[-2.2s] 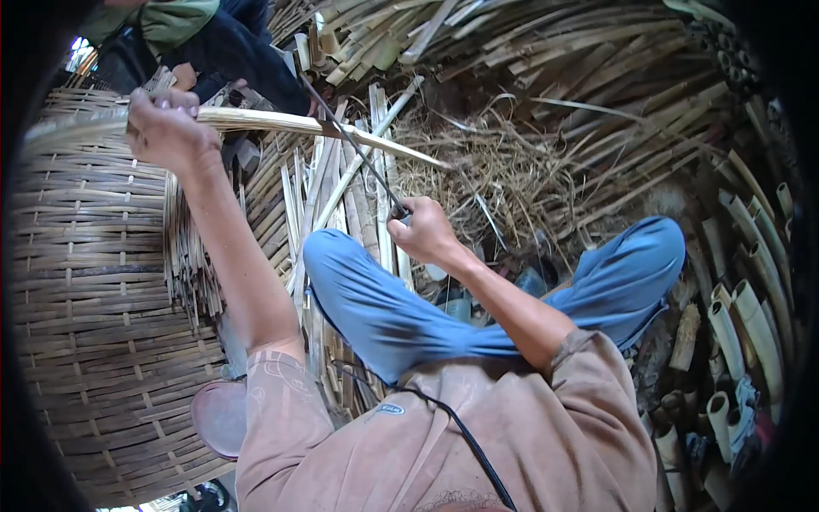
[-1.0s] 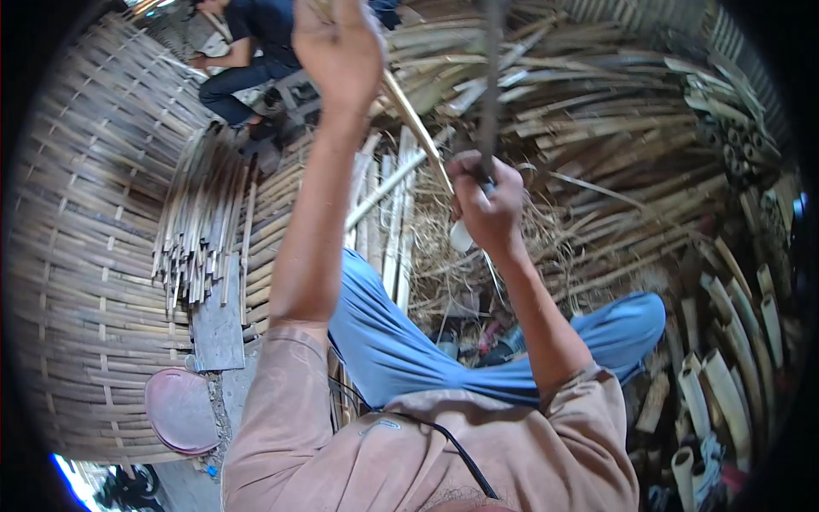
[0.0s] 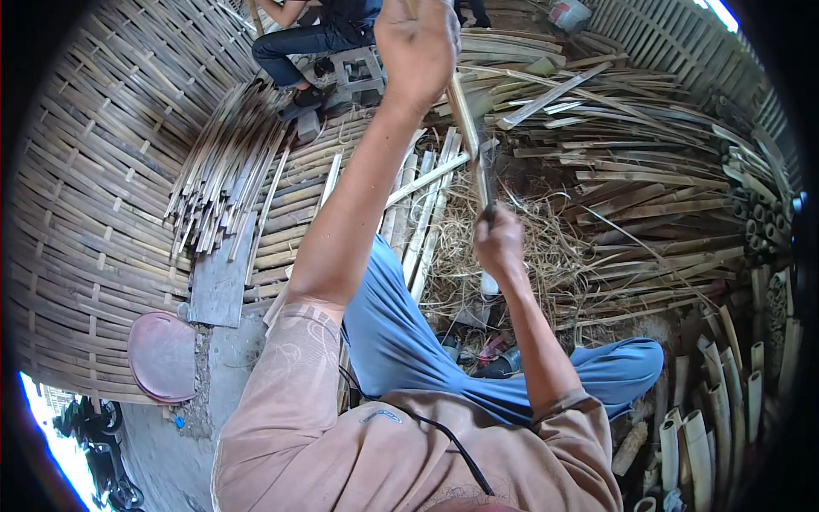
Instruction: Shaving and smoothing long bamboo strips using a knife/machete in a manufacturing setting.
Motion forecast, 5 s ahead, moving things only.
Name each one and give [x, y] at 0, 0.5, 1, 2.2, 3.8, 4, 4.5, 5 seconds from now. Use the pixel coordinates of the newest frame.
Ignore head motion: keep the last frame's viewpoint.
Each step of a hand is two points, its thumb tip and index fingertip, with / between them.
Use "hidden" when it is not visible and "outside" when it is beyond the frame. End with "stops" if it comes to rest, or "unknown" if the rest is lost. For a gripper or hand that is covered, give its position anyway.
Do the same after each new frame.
long bamboo strip: [456, 96] [449, 101] [419, 94] [398, 99] [374, 96] [368, 99] [364, 90] [387, 85]
long-bladed machete: [484, 186] [489, 210] [486, 212] [489, 243] [460, 226] [493, 255] [471, 243] [482, 241]
left hand: outside outside/[426, 9] [395, 7]/[390, 25] [347, 10]/[338, 47] [320, 18]/[317, 33] [315, 15]/[308, 27] [312, 18]/[299, 26] [369, 30]/[327, 32]
right hand: [489, 213]/[489, 209] [488, 243]/[491, 243] [486, 254]/[489, 255] [483, 277]/[487, 270] [467, 265]/[474, 257] [478, 279]/[482, 279] [463, 273]/[469, 271] [472, 274]/[479, 275]

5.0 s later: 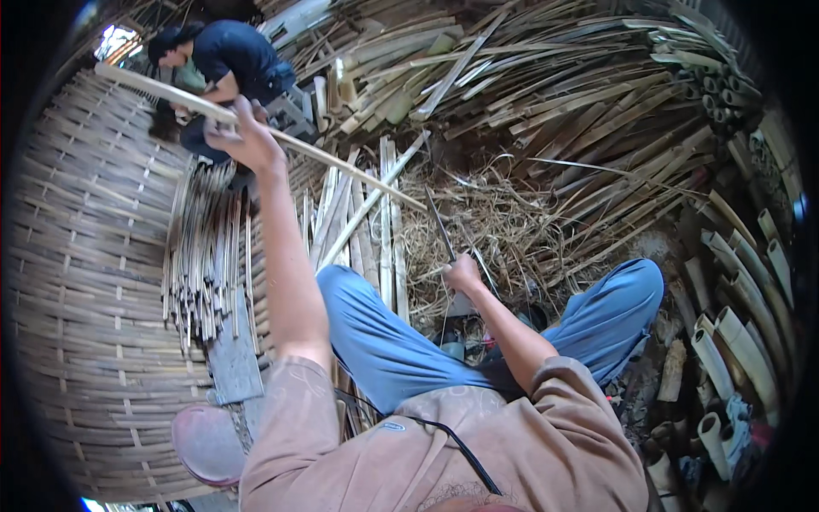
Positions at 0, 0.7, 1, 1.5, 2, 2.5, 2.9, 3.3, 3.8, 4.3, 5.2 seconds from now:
long bamboo strip: [282, 137] [303, 115] [285, 138] [280, 175] [286, 158] [271, 115] [312, 100] [326, 100] [314, 102] [293, 114] [278, 122]
long-bladed machete: [443, 233] [494, 237] [489, 241] [498, 236] [498, 233] [441, 201] [406, 189] [407, 182] [392, 173] [391, 187] [399, 201]
left hand: [242, 101]/[215, 115] [318, 114]/[310, 105] [295, 145]/[287, 133] [271, 182]/[274, 172] [269, 140]/[260, 121] [221, 60]/[220, 71] [252, 29]/[250, 37] [261, 17]/[263, 26] [255, 27]/[248, 32] [235, 52]/[206, 64] [214, 68]/[191, 77]
right hand: [444, 267]/[453, 265] [490, 277]/[494, 280] [487, 275]/[491, 280] [493, 271]/[495, 275] [493, 268]/[494, 275] [449, 246]/[452, 251] [418, 237]/[420, 239] [425, 242]/[429, 238] [403, 224]/[405, 229] [409, 239]/[410, 246] [415, 252]/[422, 252]

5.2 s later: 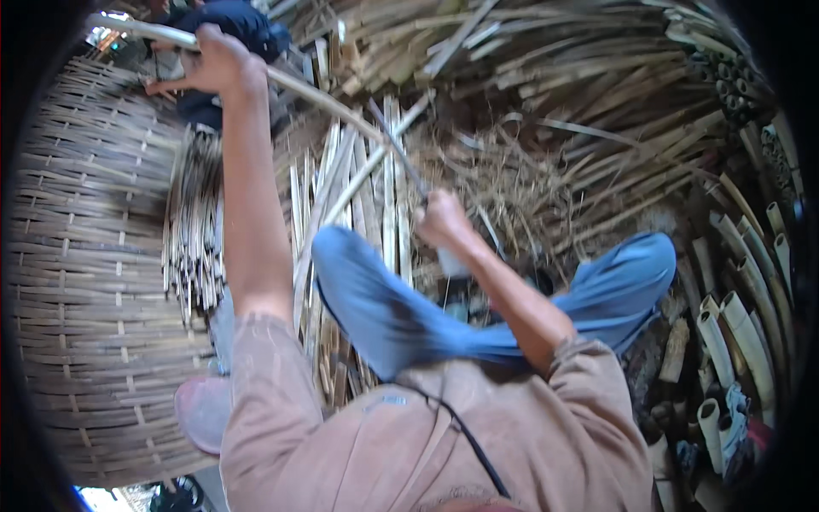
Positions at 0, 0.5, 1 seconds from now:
long bamboo strip: [276, 76] [292, 71] [289, 61]
long-bladed machete: [404, 156] [413, 159] [390, 133]
left hand: [209, 25]/[185, 38] [225, 11]/[196, 17] [240, 8]/[238, 9]
right hand: [420, 209]/[427, 209] [428, 213]/[434, 210] [413, 191]/[417, 196]

